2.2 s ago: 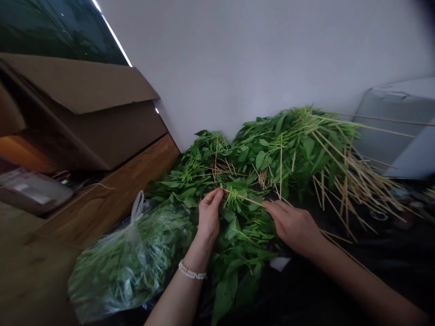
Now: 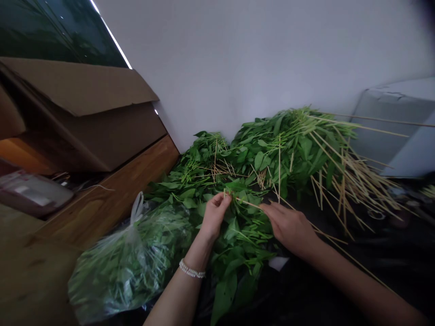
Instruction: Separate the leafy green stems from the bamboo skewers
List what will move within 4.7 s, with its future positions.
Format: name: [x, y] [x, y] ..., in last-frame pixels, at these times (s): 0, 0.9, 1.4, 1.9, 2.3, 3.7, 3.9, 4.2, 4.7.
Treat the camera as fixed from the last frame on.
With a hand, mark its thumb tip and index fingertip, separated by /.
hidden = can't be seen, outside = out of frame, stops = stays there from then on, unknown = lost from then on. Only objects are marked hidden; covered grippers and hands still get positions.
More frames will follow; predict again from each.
bamboo skewer threaded with greens: [250, 204] [251, 179] [254, 178] [254, 179] [259, 172] [235, 158] stops
black plastic sheet: [299, 292] [299, 292] [299, 292] [299, 292] [299, 292] [299, 292] [305, 263] [305, 273] [305, 310]
left hand: [232, 198]/[233, 195] [214, 190]/[208, 181] [207, 182]/[211, 180] [208, 167]/[211, 168] [281, 191]/[283, 189] unknown
right hand: [273, 215]/[259, 207] [275, 203]/[270, 202] [277, 201]/[273, 201] [277, 200]/[273, 200] [280, 200]/[275, 199] [281, 207]/[269, 197] [279, 204]/[272, 205] [279, 229]/[280, 232] [285, 273]/[279, 268]

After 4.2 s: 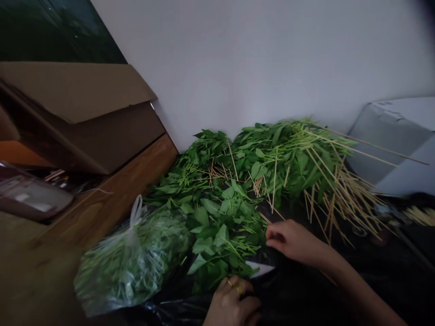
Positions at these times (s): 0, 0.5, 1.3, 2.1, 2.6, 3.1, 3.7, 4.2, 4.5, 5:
bamboo skewer: [266, 220] [266, 220] [266, 220] [266, 220] [266, 220] [282, 230] [264, 217] stops
pile of loose leafy greens: [226, 235] [226, 235] [230, 235] [233, 246] [231, 253] stops
black plastic sheet: [285, 294] [281, 322] [264, 310] [281, 320] [298, 318] [301, 317] [267, 309] stops
left hand: [260, 315]/[259, 304] outside/[267, 308] [225, 261]/[240, 235] [256, 268]/[258, 247] [281, 306]/[280, 268] [280, 303]/[280, 268] [281, 305]/[280, 269] [272, 294]/[279, 284] [229, 234]/[235, 229] [229, 210]/[232, 205]
right hand: [269, 241]/[270, 244] [270, 281]/[266, 277] [288, 246]/[279, 249] [287, 243]/[282, 244] [287, 229]/[290, 226] [294, 233]/[288, 230] [275, 221]/[266, 218] [271, 221]/[265, 221] [272, 220]/[267, 222] [272, 219]/[268, 222]

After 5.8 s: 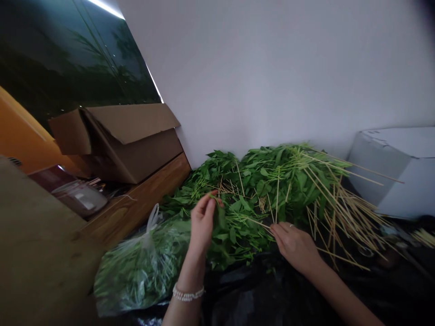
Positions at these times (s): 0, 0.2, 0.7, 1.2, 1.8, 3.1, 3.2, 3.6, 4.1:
bamboo skewer: [266, 226] [267, 224] [256, 230] [252, 231] [253, 233] [253, 237] [253, 237] [251, 242] [262, 227]
leafy green stem: [220, 216] [231, 255] [241, 256] [239, 258] [240, 257] [239, 259] [239, 259] [244, 261] [264, 258]
left hand: [215, 201]/[217, 195] [239, 226]/[242, 223] [236, 228]/[238, 224] [233, 227]/[236, 224] [233, 229]/[233, 225] [236, 232]/[235, 230] [236, 232]/[235, 230] [248, 242]/[249, 239] [228, 224]/[230, 220]
right hand: [274, 231]/[273, 234] [275, 230]/[272, 230] [272, 238]/[261, 230] [271, 239]/[260, 231] [270, 240]/[260, 232] [270, 242]/[258, 235] [270, 243]/[258, 236] [266, 247]/[255, 240] [279, 234]/[270, 230]

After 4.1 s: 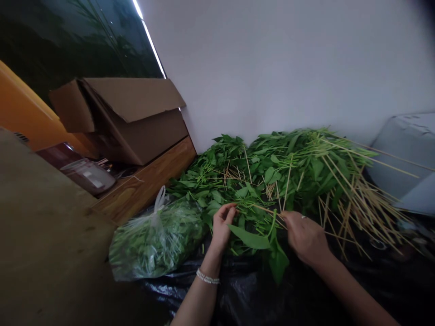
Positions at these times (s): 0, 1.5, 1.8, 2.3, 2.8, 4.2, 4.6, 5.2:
bamboo skewer: [276, 214] [268, 218] [264, 219] [264, 219] [263, 219] [263, 222] stops
leafy green stem: [271, 243] [258, 242] [256, 243] [257, 243] [257, 243] [258, 246] stops
leafy green stem: [239, 211] [238, 214] [238, 216] [241, 218] [241, 218] [244, 223] [244, 224] [247, 227]
left hand: [234, 208]/[236, 205] [234, 211]/[233, 201] [236, 209]/[236, 206] [239, 211]/[241, 207] [240, 211]/[241, 208] [246, 217]/[245, 216] [244, 215]/[245, 212] [249, 220]/[246, 219]
right hand: [288, 221]/[279, 217] [280, 225]/[271, 219] [279, 227]/[268, 219] [279, 227]/[267, 219] [279, 227]/[267, 219] [277, 229]/[265, 222] [275, 229]/[264, 221] [274, 231]/[262, 223]

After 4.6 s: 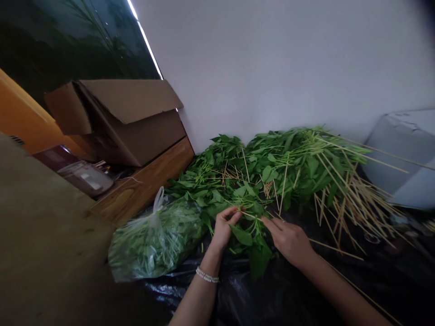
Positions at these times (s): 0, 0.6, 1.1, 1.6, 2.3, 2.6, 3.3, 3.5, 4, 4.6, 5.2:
bamboo skewer: [260, 220] [259, 222] [258, 224] [285, 206] [275, 212] [264, 217] stops
leafy green stem: [256, 244] [257, 245] [258, 248] [276, 238] [267, 241] [259, 240] stops
leafy green stem: [243, 222] [245, 225] [249, 230] [269, 224] [262, 225] [252, 227] stops
left hand: [242, 213]/[243, 210] [247, 218]/[244, 217] [252, 223]/[248, 220] [228, 208]/[231, 202] [236, 211]/[239, 203] [238, 211]/[240, 204] [239, 211]/[241, 208] stops
right hand: [273, 226]/[262, 219] [271, 228]/[260, 221] [270, 231]/[258, 223] [292, 214]/[285, 209] [285, 219]/[278, 213] [276, 224]/[266, 217] stops

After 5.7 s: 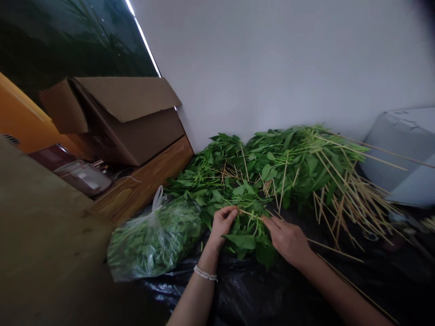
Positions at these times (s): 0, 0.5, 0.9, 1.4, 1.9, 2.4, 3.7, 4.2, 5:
bamboo skewer: [260, 218] [260, 219] [259, 219] [259, 220] [264, 216] [268, 214] [262, 219] stops
leafy green stem: [238, 219] [240, 221] [240, 221] [240, 221] [248, 221] [252, 220] [247, 225] stops
left hand: [239, 210]/[239, 210] [241, 212]/[243, 215] [241, 212]/[244, 216] [240, 213]/[239, 211] [235, 207]/[238, 206] [247, 219]/[249, 211] [240, 211]/[236, 203] [238, 210]/[236, 205] [239, 211]/[238, 208]
right hand: [273, 226]/[261, 219] [272, 226]/[261, 219] [272, 227]/[261, 219] [271, 226]/[260, 218] [275, 223]/[265, 218] [275, 221]/[270, 219] [272, 225]/[263, 219] stops

